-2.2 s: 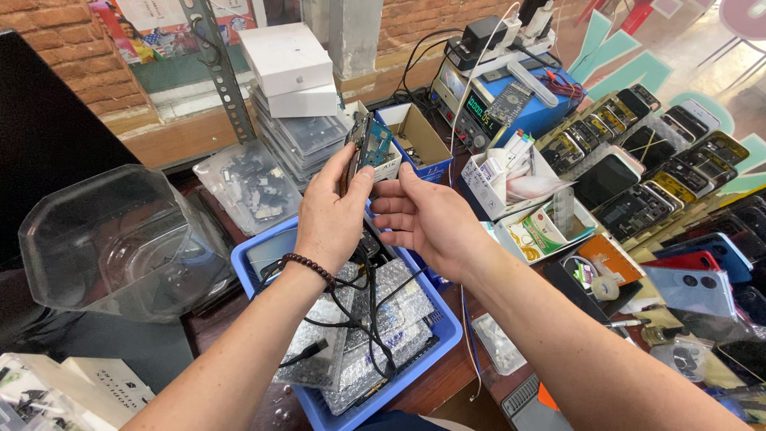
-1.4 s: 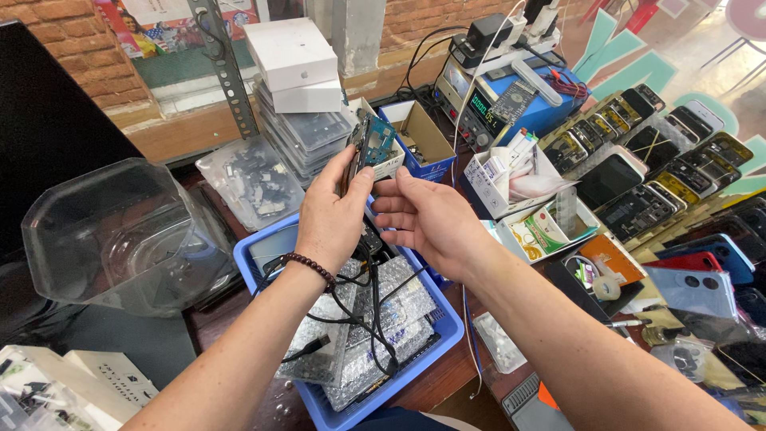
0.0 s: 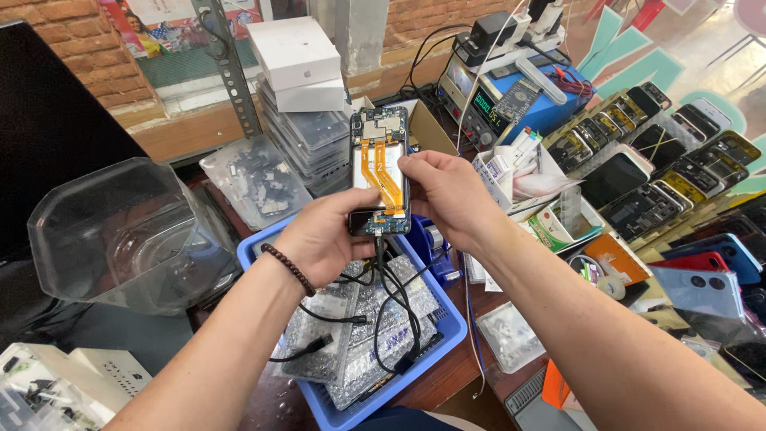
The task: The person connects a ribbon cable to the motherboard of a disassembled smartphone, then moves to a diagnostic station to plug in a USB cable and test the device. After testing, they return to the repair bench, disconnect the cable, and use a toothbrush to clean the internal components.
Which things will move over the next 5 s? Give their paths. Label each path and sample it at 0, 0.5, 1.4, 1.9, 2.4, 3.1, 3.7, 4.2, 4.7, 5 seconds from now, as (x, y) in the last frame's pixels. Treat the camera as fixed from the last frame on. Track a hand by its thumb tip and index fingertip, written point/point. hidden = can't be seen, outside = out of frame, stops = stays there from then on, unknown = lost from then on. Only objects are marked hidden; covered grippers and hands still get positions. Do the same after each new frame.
disassembled smartphone with orange ribbon cables: (379, 171) (378, 171) (358, 166) (356, 172) (358, 172) (359, 170) (360, 176) (360, 179) (369, 200) (369, 202)
black multi-head USB cable: (396, 297) (410, 293) (406, 290) (405, 290) (406, 291) (409, 290) (408, 291) (412, 290) (409, 305) (409, 305)
left hand: (373, 191)/(386, 190) (381, 216)/(390, 195) (380, 203)/(375, 189) (377, 207)/(378, 195) (380, 208)/(382, 194) (380, 208)/(380, 195) (374, 211)/(380, 196) (368, 218)/(370, 202) (351, 171)/(363, 164) (364, 171)/(367, 165)
right hand: (405, 161)/(398, 169) (404, 155)/(394, 165) (388, 202)/(392, 203) (386, 206)/(390, 207) (387, 206)/(393, 208) (386, 208)/(392, 210) (389, 208)/(393, 211) (384, 219)/(390, 219) (376, 172)/(374, 170) (374, 172)/(374, 171)

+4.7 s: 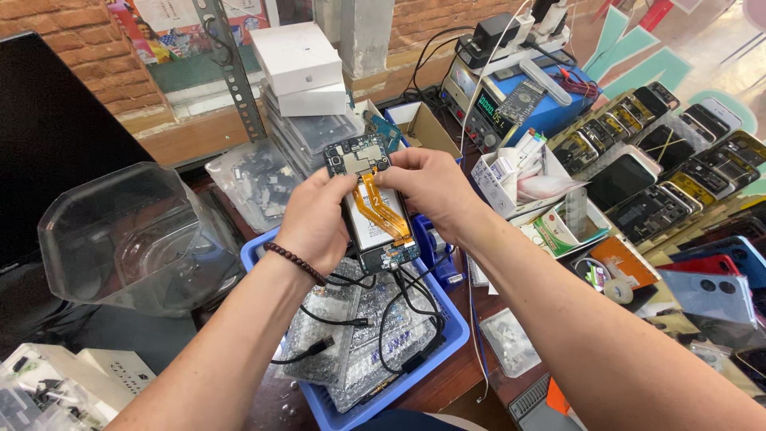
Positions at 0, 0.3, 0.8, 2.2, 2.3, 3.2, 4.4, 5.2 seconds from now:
disassembled smartphone with orange ribbon cables: (371, 204) (371, 205) (375, 212) (379, 213) (361, 202) (341, 162) (330, 156) (353, 155)
black multi-head USB cable: (410, 308) (411, 308) (415, 312) (417, 309) (418, 295) (413, 283) (421, 279) (413, 279)
left hand: (352, 175)/(364, 167) (366, 174)/(369, 168) (366, 182)/(369, 174) (365, 174)/(370, 172) (342, 162)/(345, 161) (376, 192)/(376, 179) (367, 181)/(369, 170) (384, 197)/(390, 176)
right hand: (378, 175)/(376, 173) (375, 175)/(376, 175) (374, 178)/(376, 182) (360, 150)/(365, 165) (377, 158)/(374, 173) (389, 219)/(404, 211) (394, 193)/(389, 206) (403, 173)/(396, 182)

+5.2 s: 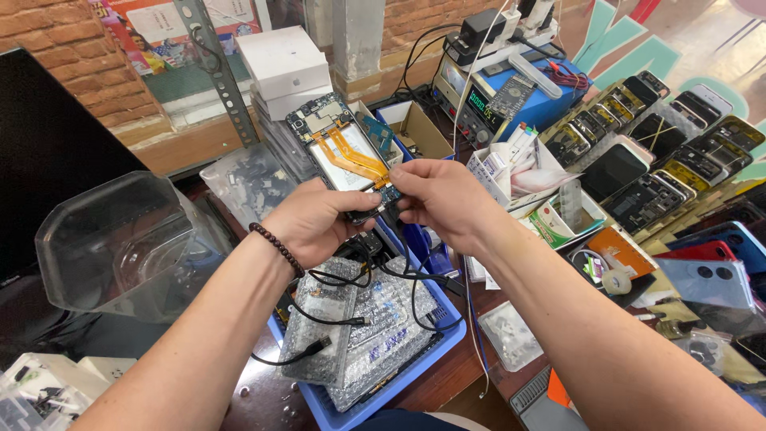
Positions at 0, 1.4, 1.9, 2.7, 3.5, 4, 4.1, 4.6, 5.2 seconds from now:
disassembled smartphone with orange ribbon cables: (342, 156) (333, 178) (335, 177) (337, 177) (336, 178) (368, 161) (367, 163) (382, 175) (358, 156)
black multi-head USB cable: (407, 277) (367, 311) (363, 315) (361, 316) (361, 317) (371, 317) (373, 315) (383, 297) (388, 282)
left hand: (374, 195)/(380, 175) (309, 156)/(352, 158) (309, 156)/(357, 157) (312, 155)/(361, 159) (310, 157)/(357, 160) (382, 177)/(369, 128) (383, 178)/(371, 131) (378, 178)/(344, 156) (359, 185)/(363, 173)
right hand: (393, 171)/(387, 181) (390, 192)/(380, 197) (388, 189)/(376, 198) (390, 192)/(376, 198) (388, 191)/(378, 200) (376, 163)/(350, 181) (373, 156)/(352, 177) (408, 154)/(380, 165) (399, 177)/(381, 183)

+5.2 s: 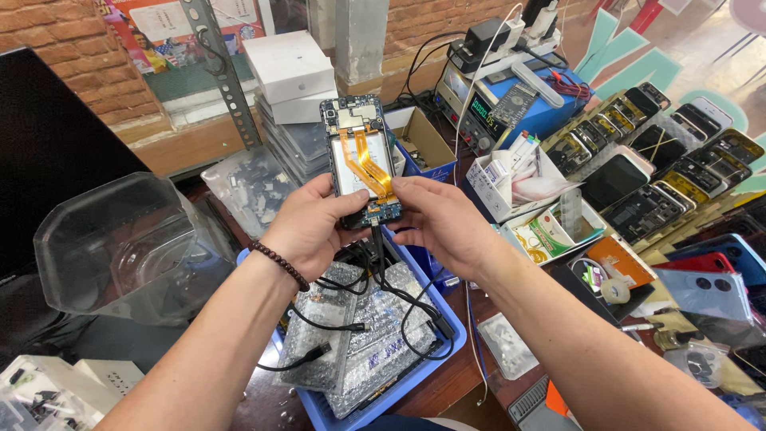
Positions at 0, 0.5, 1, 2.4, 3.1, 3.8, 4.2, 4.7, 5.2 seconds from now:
disassembled smartphone with orange ribbon cables: (361, 162) (362, 166) (359, 170) (351, 164) (339, 169) (332, 168) (339, 166) stops
left hand: (362, 191)/(366, 179) (372, 205)/(368, 182) (375, 212)/(368, 190) (373, 213)/(376, 191) (368, 215)/(366, 192) (355, 215)/(361, 194) (364, 208)/(364, 192) (366, 203)/(370, 190) (349, 198)/(364, 191)
right hand: (402, 184)/(384, 189) (392, 200)/(381, 188) (389, 204)/(379, 192) (388, 202)/(374, 190) (381, 205)/(370, 198) (377, 201)/(363, 193) (380, 200)/(369, 195) (381, 196)/(373, 194) (376, 193)/(367, 191)

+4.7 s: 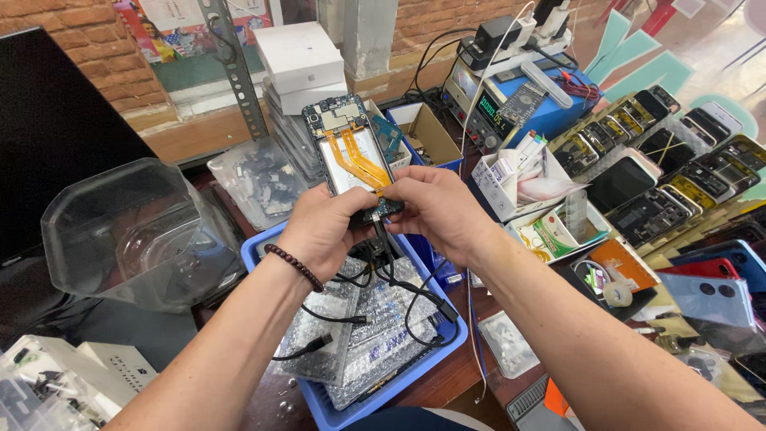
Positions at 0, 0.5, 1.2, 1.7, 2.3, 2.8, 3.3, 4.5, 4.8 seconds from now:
disassembled smartphone with orange ribbon cables: (353, 160) (351, 157) (344, 158) (341, 162) (332, 170) (328, 170) (332, 167) (329, 172) (301, 181)
black multi-head USB cable: (395, 283) (394, 280) (393, 282) (391, 284) (386, 289) (384, 288) (386, 286) (387, 284) (381, 290)
left hand: (372, 196)/(376, 184) (355, 190)/(370, 184) (368, 193)/(373, 184) (362, 197)/(366, 186) (354, 205)/(359, 193) (350, 203)/(357, 192) (354, 202)/(361, 190) (312, 155)/(324, 162) (268, 146)/(314, 161)
right hand: (387, 189)/(379, 187) (382, 186)/(374, 184) (373, 190)/(365, 188) (373, 192)/(364, 188) (364, 201)/(354, 198) (363, 201)/(354, 196) (367, 198)/(357, 193) (358, 205)/(354, 193) (313, 207)/(324, 198)

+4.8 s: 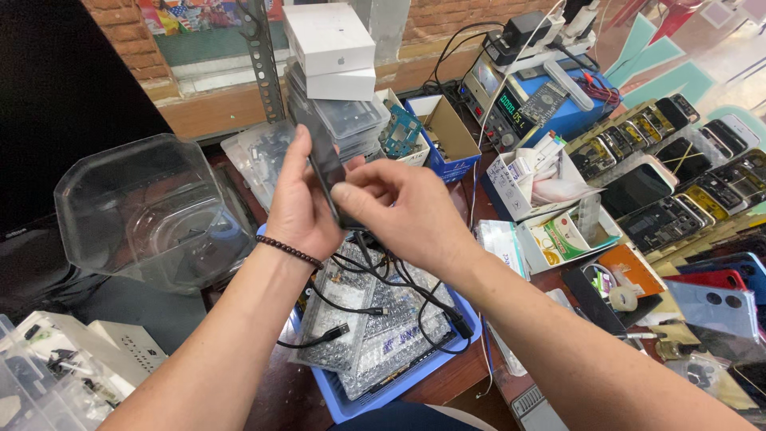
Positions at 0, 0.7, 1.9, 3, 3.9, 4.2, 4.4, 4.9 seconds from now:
disassembled smartphone with orange ribbon cables: (327, 168) (344, 188) (364, 169) (359, 163) (378, 163) (372, 163) stops
left hand: (294, 129)/(338, 148) (317, 130)/(347, 153) (380, 202)/(379, 177) (380, 208)/(372, 171) (402, 201)/(394, 172) (397, 202)/(390, 171) (396, 199)/(388, 168) (390, 199)/(385, 171)
right hand: (342, 196)/(350, 187) (352, 224)/(360, 187) (401, 192)/(389, 188) (412, 187)/(395, 187) (405, 198)/(400, 194) (401, 195)/(400, 193) stops

